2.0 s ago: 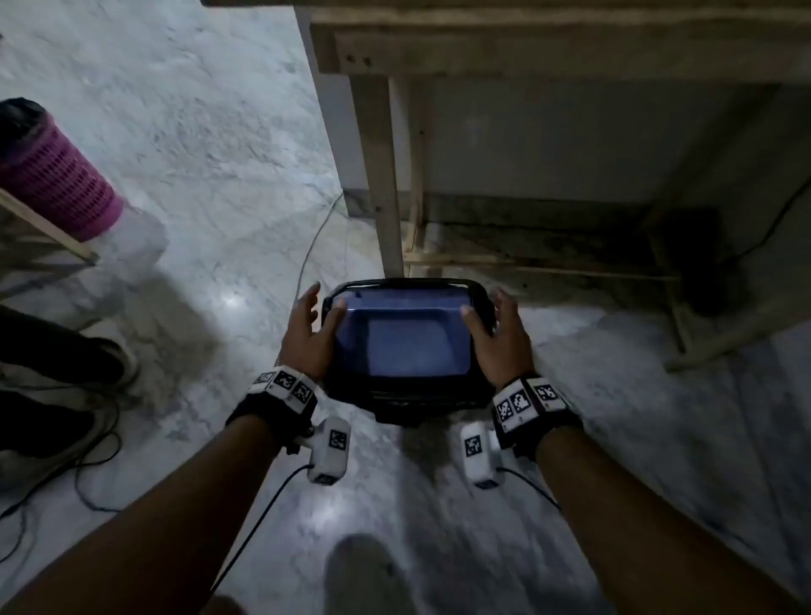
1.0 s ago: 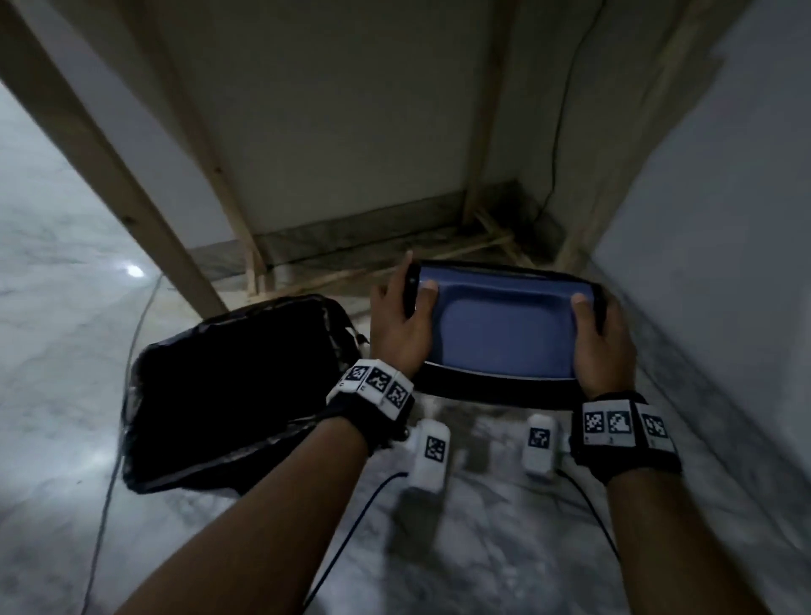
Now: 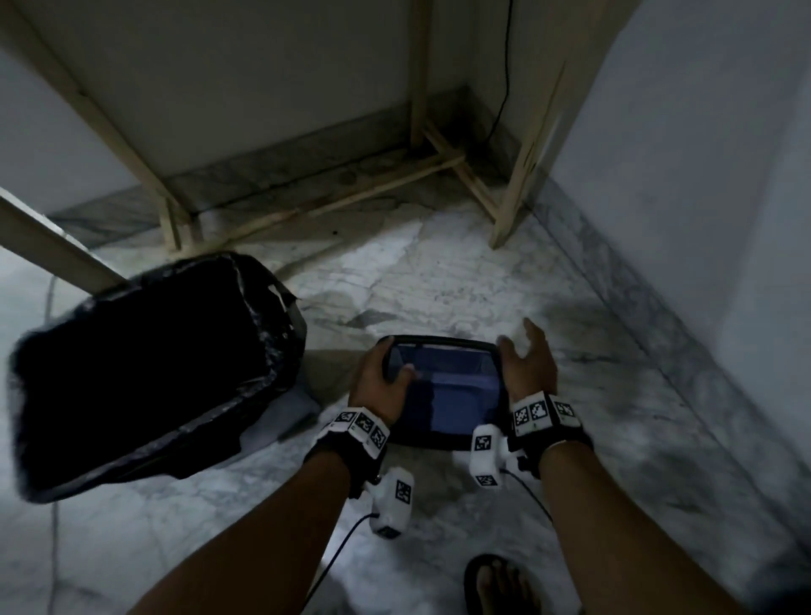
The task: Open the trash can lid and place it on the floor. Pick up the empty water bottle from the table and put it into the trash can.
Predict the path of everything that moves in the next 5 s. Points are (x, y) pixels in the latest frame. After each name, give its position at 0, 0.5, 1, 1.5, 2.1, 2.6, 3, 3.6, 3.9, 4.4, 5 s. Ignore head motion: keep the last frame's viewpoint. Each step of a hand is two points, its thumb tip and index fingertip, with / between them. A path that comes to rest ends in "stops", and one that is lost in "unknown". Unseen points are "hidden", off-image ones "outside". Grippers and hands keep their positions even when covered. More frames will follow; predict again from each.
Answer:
blue trash can lid with black rim: (446, 391) (435, 403) stops
clear bottle with dark blue cap: hidden outside outside outside outside outside (158, 308) (243, 382) stops

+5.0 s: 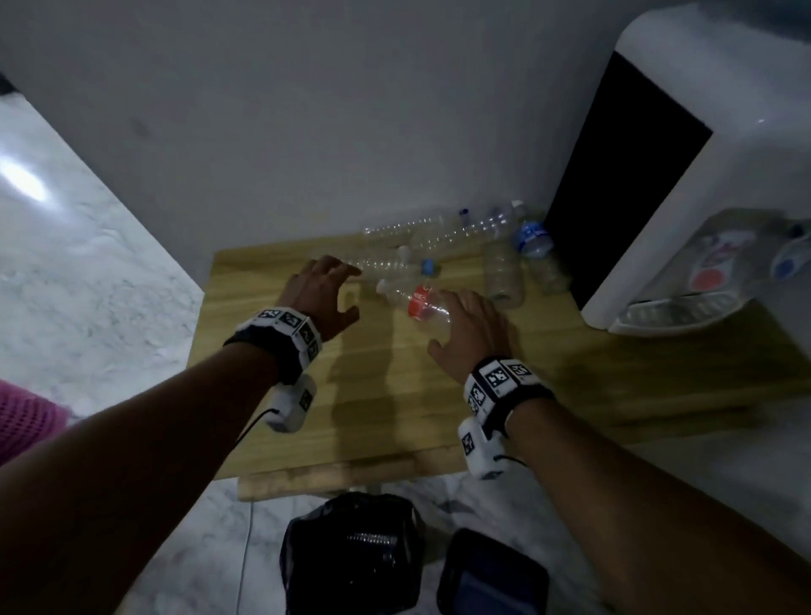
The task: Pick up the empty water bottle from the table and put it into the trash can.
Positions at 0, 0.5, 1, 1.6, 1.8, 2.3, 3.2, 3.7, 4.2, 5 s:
ribbed clear bottle with light blue cap: (383, 268) (389, 268) (319, 378) outside outside (351, 599) hidden hidden hidden hidden
clear bottle with red label: (428, 306) (434, 330) (438, 410) (338, 609) (346, 587) (350, 562) hidden hidden hidden hidden
tall clear bottle with white cap: (459, 236) (459, 236) (459, 236) (459, 236) (459, 236) (459, 236) (459, 236) (459, 236) (459, 236) (433, 276)
clear bottle with dark blue cap: (503, 271) (503, 271) (503, 271) (503, 271) (503, 271) (503, 271) (503, 271) (503, 271) (503, 271) (498, 287)
left hand: (357, 311)/(355, 273) (362, 290)/(371, 247) (287, 408)/(299, 358) outside outside outside/(336, 578) outside/(195, 551) (326, 376)/(336, 322) (448, 267)/(452, 214) (411, 309)/(419, 250)
right hand: (431, 344)/(441, 295) (454, 357)/(451, 313) (452, 450)/(455, 401) outside/(360, 598) outside/(359, 578) (360, 578)/(360, 533) (354, 614)/(374, 532) (472, 405)/(486, 348) (494, 287)/(516, 254) (492, 332)/(512, 286)

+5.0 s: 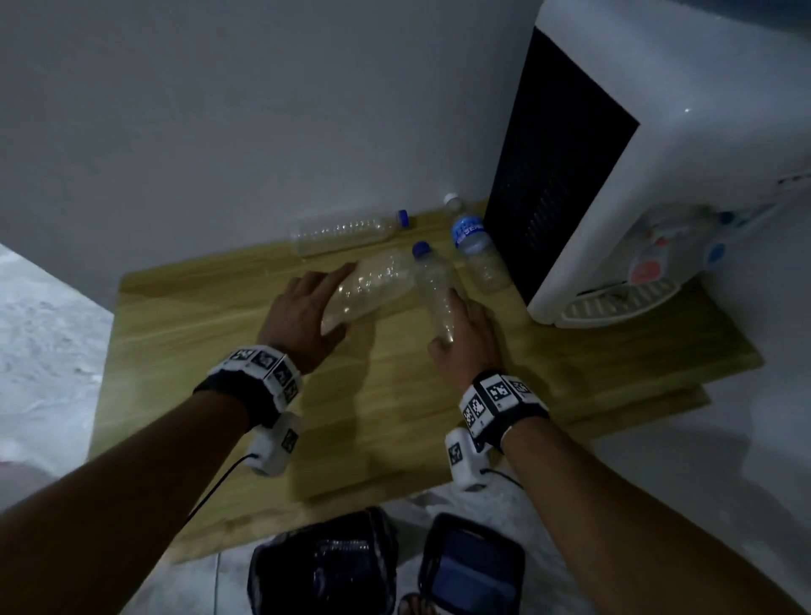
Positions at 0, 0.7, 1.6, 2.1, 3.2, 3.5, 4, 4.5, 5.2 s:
tall clear bottle with white cap: (370, 287) outside hidden hidden hidden hidden hidden hidden hidden
clear bottle with dark blue cap: (440, 292) outside (320, 578) outside hidden hidden hidden hidden hidden
ribbed clear bottle with dark blue cap: (348, 231) (348, 231) (348, 231) (348, 231) (348, 231) (348, 231) (363, 234) (319, 327) outside
clear bottle with blue label: (475, 243) (475, 243) (475, 243) (475, 243) (475, 243) (475, 243) (448, 249) (432, 320) (353, 572)
left hand: (347, 327)/(348, 263) outside outside/(306, 592) outside (314, 296)/(312, 246) (355, 256)/(354, 209) (350, 255)/(355, 213) (288, 361)/(302, 302) outside
right hand: (437, 341)/(454, 290) outside (347, 602)/(338, 552) outside/(342, 589) (443, 304)/(461, 266) (446, 257)/(467, 224) (452, 289)/(463, 242) (439, 355)/(446, 311) outside/(346, 599)

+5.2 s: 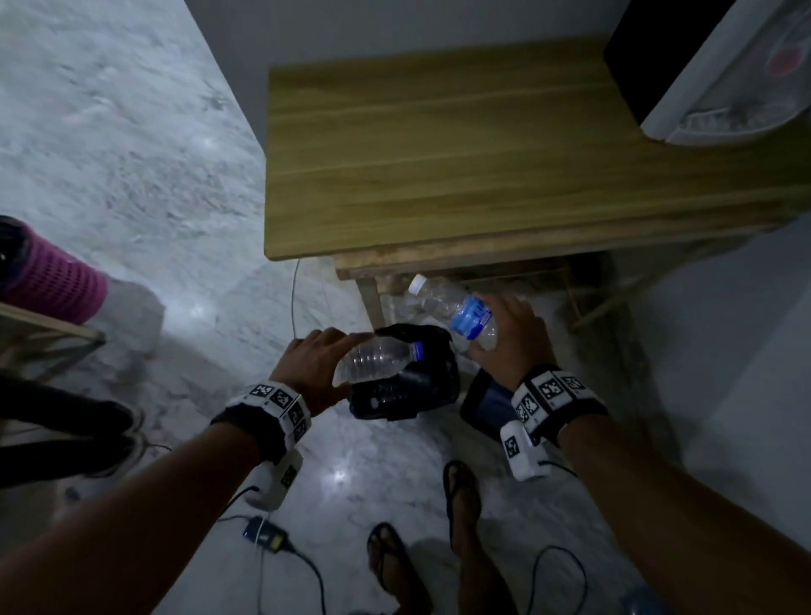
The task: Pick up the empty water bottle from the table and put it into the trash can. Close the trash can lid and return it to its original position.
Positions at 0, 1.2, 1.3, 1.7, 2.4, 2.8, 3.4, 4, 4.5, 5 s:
blue trash can lid with black rim: (488, 406) (488, 406) (488, 406) (488, 406) (512, 405) (538, 377) (401, 355) (395, 351) stops
ribbed clear bottle with dark blue cap: (375, 359) (400, 391) (400, 391) (400, 391) (400, 391) (400, 391) hidden hidden hidden hidden
clear bottle with blue label: (463, 313) (394, 355) (394, 355) (394, 355) (394, 355) (394, 355) hidden hidden hidden hidden
left hand: (354, 382)/(368, 329) (444, 426)/(449, 400) (463, 432)/(468, 407) (502, 417)/(499, 398) (503, 398)/(499, 381) (520, 389)/(514, 366) (382, 387)/(362, 369) (367, 380)/(345, 367) (366, 369)/(346, 357) (367, 372)/(346, 360)
right hand: (473, 346)/(478, 297) (505, 404)/(515, 385) (524, 416)/(536, 399) (546, 427)/(561, 420) (551, 424)/(568, 421) (585, 412)/(608, 404) (450, 374)/(467, 353) (426, 365)/(446, 347) (426, 356)/(444, 342) (426, 358)/(446, 342)

